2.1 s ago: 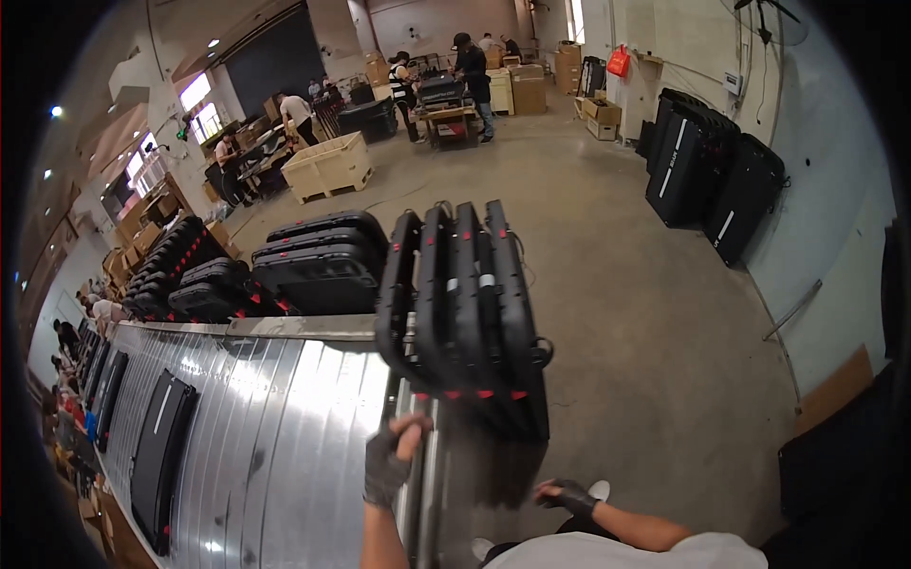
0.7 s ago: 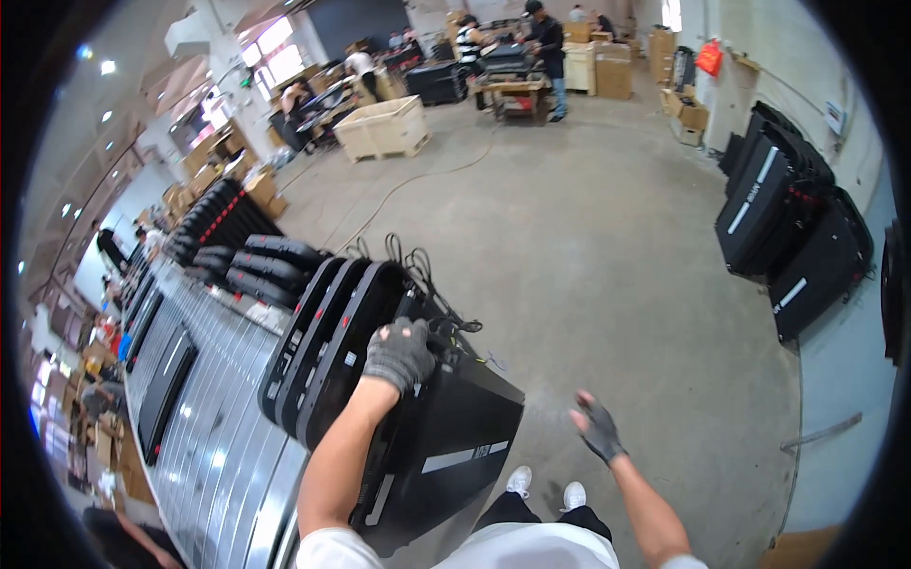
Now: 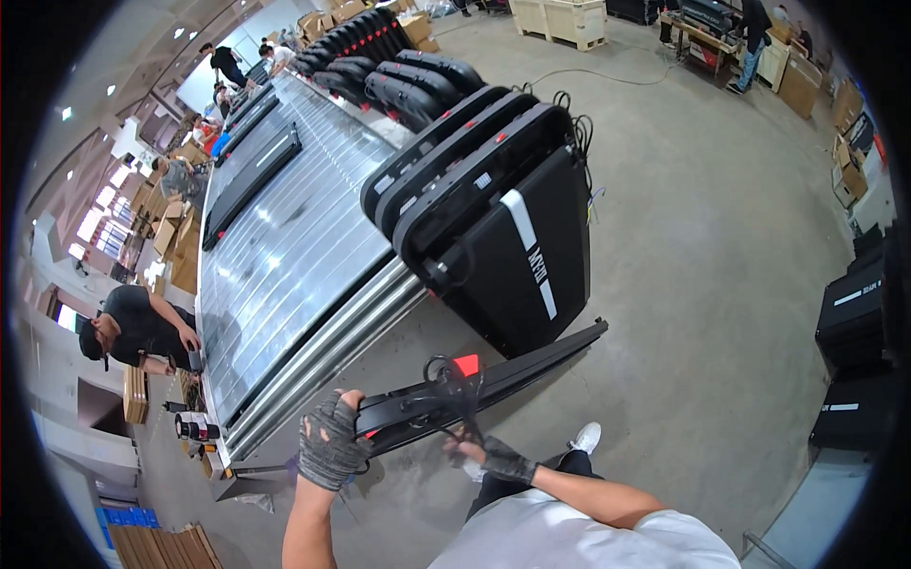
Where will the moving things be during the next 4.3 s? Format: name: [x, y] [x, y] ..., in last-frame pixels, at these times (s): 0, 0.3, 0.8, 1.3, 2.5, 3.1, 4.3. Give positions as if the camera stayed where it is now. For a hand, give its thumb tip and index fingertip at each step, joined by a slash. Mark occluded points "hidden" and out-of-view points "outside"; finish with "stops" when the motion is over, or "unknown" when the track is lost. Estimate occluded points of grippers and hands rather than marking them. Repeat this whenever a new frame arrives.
black folded treadmill: [467, 391] [419, 417] [400, 432] [340, 439] [306, 334] [299, 321] [279, 270]
left hand: [361, 428]/[360, 400] [309, 453]/[303, 437] [302, 469]/[304, 456] [273, 482]/[272, 474] [298, 426]/[315, 430] [268, 405]/[285, 398] [358, 274]/[370, 283]
right hand: [462, 445]/[452, 436] [455, 435]/[448, 426] [522, 392]/[517, 379] [438, 421]/[439, 414] [391, 348]/[401, 358] [363, 303]/[370, 312] [510, 443]/[511, 443]

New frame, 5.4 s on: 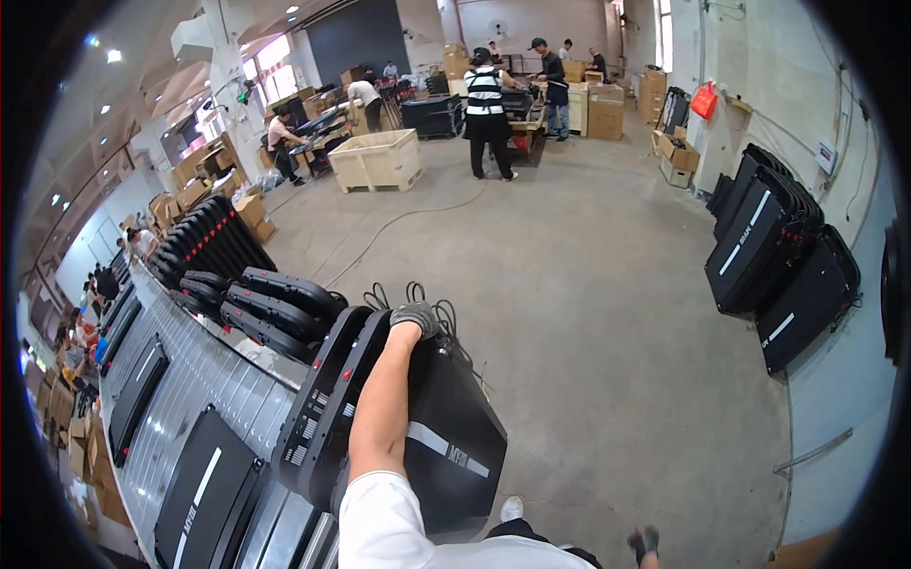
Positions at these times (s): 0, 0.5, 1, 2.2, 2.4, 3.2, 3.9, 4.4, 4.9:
black folded treadmill: [438, 438] [456, 498] [461, 541] outside outside outside outside outside outside
left hand: [430, 323]/[424, 320] [442, 463]/[434, 431] outside outside outside unknown
right hand: [635, 533]/[637, 535] [471, 413]/[469, 400] outside [497, 549]/[487, 543] [486, 558]/[480, 554] outside outside [358, 562]/[362, 564] outside

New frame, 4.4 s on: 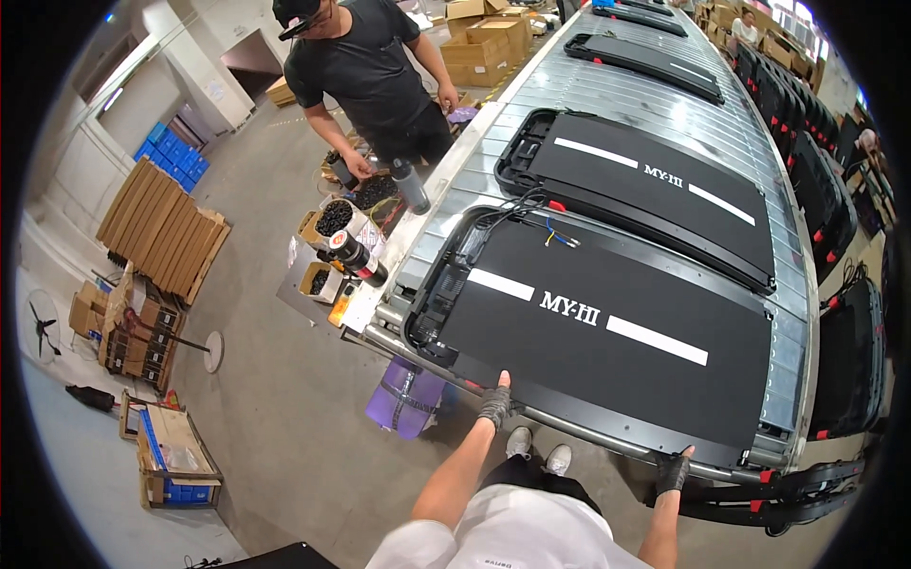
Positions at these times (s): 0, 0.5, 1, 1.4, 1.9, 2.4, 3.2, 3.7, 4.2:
handful of black bolts: hidden hidden hidden hidden hidden hidden [332, 236] [317, 227] [278, 286]
left hand: [507, 367]/[512, 379] [489, 452]/[488, 457] [350, 484]/[351, 484] [317, 452]/[318, 451] [283, 355]/[285, 354] [304, 257]/[308, 250] [326, 245]/[331, 240] [318, 229]/[320, 224] [278, 288]/[282, 289]
right hand: [695, 444]/[677, 435] [624, 477]/[620, 482] [427, 447]/[432, 448] [380, 428]/[385, 430] [336, 370]/[339, 373] [320, 398]/[324, 401] [287, 409]/[289, 411] [290, 325]/[294, 324] [301, 304]/[308, 302]

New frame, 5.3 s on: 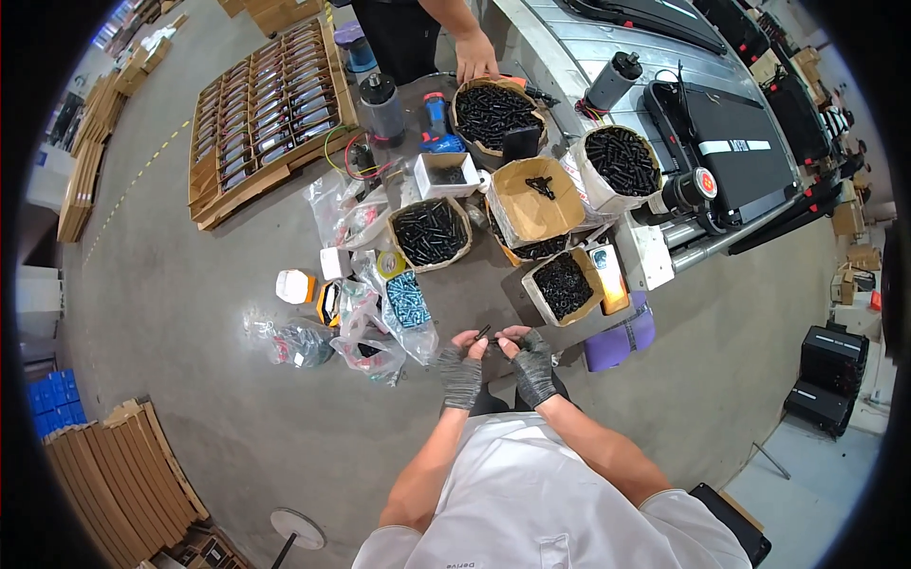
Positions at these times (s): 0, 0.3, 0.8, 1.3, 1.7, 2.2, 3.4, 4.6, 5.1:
handful of black bolts: [477, 337] [474, 344] [464, 358] [474, 362] [505, 354] [518, 350] [468, 378] [433, 370] [433, 368]
left hand: [482, 340]/[476, 332] [469, 341]/[474, 337] [458, 355]/[463, 352] [470, 360]/[474, 356] [498, 349]/[504, 346] [512, 345]/[518, 345] [469, 376]/[469, 369] [431, 364]/[430, 358] [429, 362]/[430, 354]
right hand: [505, 339]/[507, 332] [511, 335]/[518, 313] [516, 351]/[514, 324] [535, 364]/[530, 355] [525, 351]/[516, 348] [538, 345]/[535, 337] [557, 288]/[554, 273] [441, 196]/[450, 183] [459, 173]/[461, 165]

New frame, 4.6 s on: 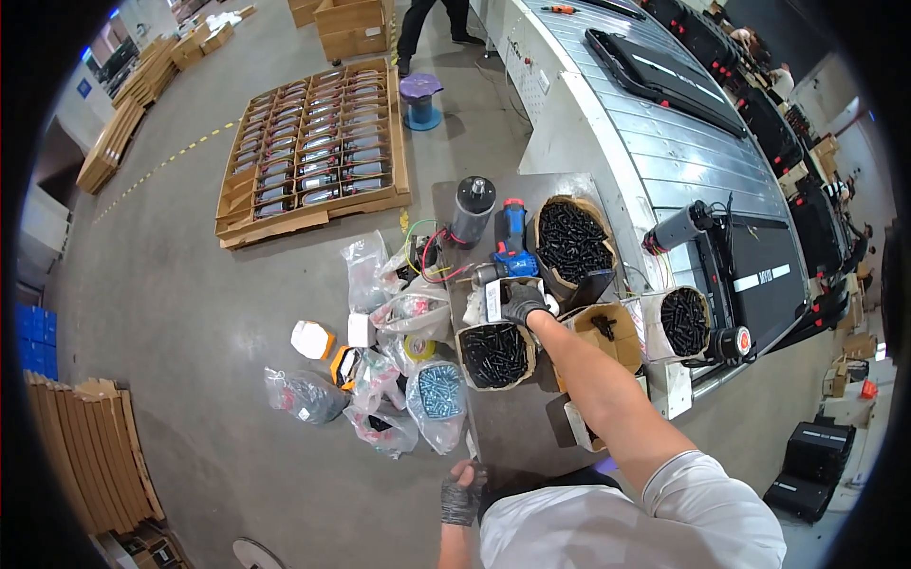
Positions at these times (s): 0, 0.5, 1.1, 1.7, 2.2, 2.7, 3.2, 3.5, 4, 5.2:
handful of black bolts: [470, 472] [472, 471] [503, 483] [537, 509] [549, 509] [514, 487] [556, 444] [554, 446] [546, 449] [573, 437]
handful of small black washers: hidden [528, 286] [617, 397] [586, 402] [591, 395] [594, 402] [602, 410] [596, 402] [594, 404] [611, 423]
left hand: [469, 468]/[468, 461] [470, 466]/[469, 458] [502, 480]/[501, 471] [535, 507]/[532, 499] [547, 506]/[545, 498] [515, 485]/[515, 477] [558, 440]/[557, 435] [556, 444]/[554, 438] [550, 445]/[548, 439] [576, 434]/[574, 427]
right hand: [501, 303]/[510, 289] [523, 283]/[526, 275] [620, 407]/[612, 394] [584, 425]/[580, 395] [593, 402]/[589, 392] [595, 408]/[592, 393] [614, 406]/[602, 397] [594, 415]/[593, 391] [594, 408]/[590, 398] [618, 423]/[610, 411]

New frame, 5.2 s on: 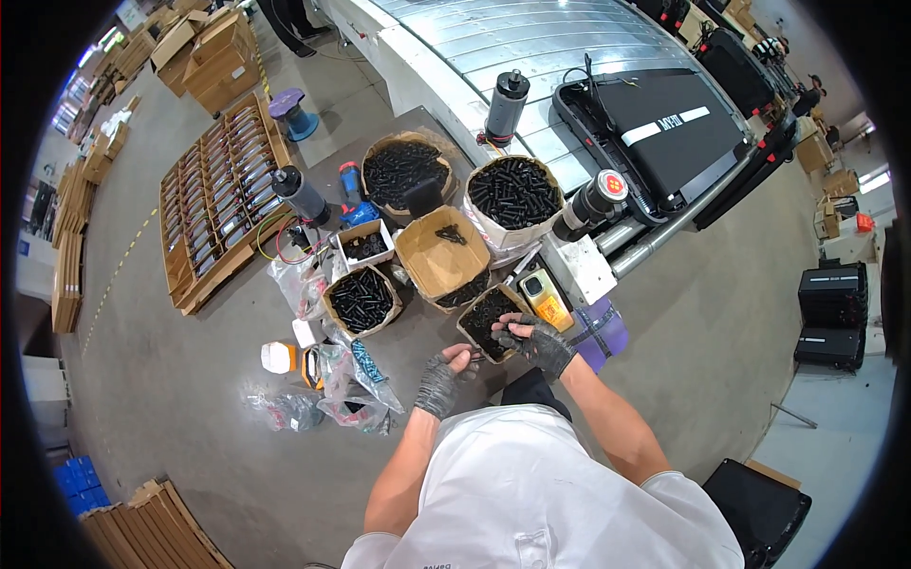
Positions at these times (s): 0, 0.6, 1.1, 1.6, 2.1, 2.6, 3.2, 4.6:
handful of black bolts: [468, 357] [462, 360] [474, 354] [476, 351] [471, 348] [481, 347] [482, 348] [444, 373]
left hand: [465, 353]/[470, 347] [460, 355]/[463, 348] [469, 347]/[474, 341] [471, 345]/[475, 342] [461, 341]/[469, 339] [474, 342]/[481, 338] [474, 340]/[484, 343] [436, 365]/[443, 364]
right hand: [515, 329]/[503, 319] [517, 322]/[501, 314] [513, 335]/[501, 324] [514, 333]/[505, 328] [511, 334]/[503, 331] [501, 338]/[495, 336] [500, 339]/[495, 335] [498, 334]/[499, 326]

